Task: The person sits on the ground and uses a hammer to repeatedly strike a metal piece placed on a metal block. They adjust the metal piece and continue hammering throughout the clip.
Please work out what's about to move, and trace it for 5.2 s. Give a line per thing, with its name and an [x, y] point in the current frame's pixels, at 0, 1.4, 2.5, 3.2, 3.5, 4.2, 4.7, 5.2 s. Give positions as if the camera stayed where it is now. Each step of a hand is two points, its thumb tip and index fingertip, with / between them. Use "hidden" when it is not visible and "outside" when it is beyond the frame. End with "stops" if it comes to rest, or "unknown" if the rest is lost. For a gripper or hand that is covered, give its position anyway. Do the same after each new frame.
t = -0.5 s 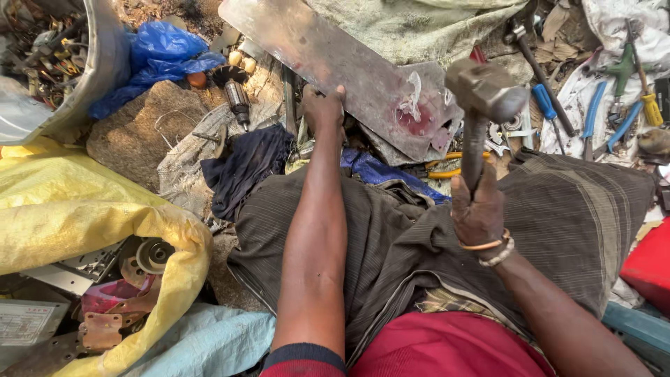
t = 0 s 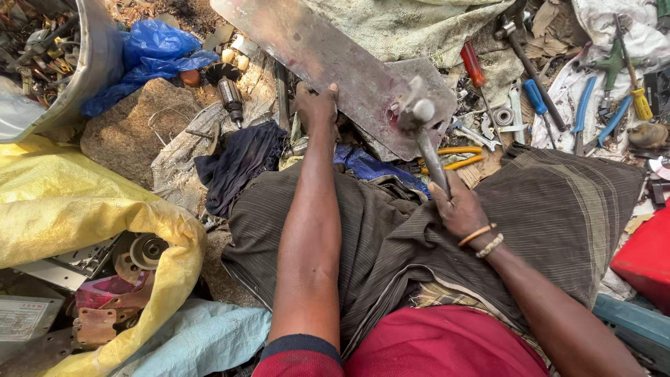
steel hammer: [427, 145] [440, 223] [441, 223] [611, 146] [567, 62] [472, 90] [450, 112] [507, 109]
long maroon and silver metal fan blade: [333, 65] [332, 80] [355, 57] [341, 53] [342, 55] [330, 47] stops
left hand: [336, 87]/[305, 84] [257, 71]/[235, 87] [349, 72]/[332, 69] [355, 73]/[334, 70] [359, 77]/[328, 81] [350, 69]/[333, 79] stops
right hand: [427, 184]/[434, 183] [439, 155]/[429, 137] [425, 251]/[448, 213] [548, 181]/[548, 175] [487, 107]/[489, 106] [459, 126]/[460, 148] [444, 143]/[449, 155] [432, 147]/[438, 140]

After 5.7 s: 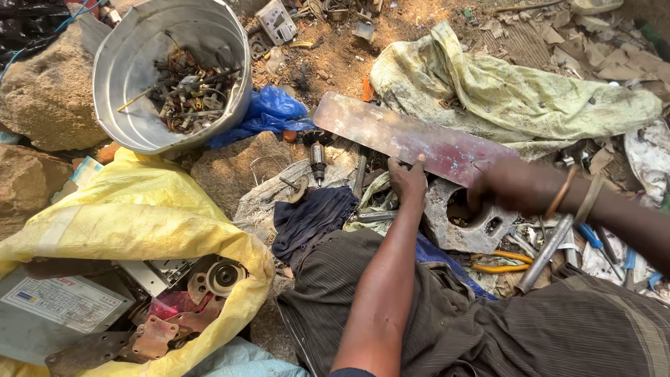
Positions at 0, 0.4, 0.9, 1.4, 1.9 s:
long maroon and silver metal fan blade: [414, 139] [415, 143] [417, 141] [437, 167] [450, 165]
left hand: [424, 156]/[394, 156] [424, 152]/[402, 148] [418, 164]/[409, 157] [361, 151]/[357, 155] [370, 207]/[367, 204]
right hand: [484, 197]/[462, 204] [473, 166]/[471, 149] [551, 234]/[570, 231] [497, 261]/[497, 223] [500, 258]/[498, 228]

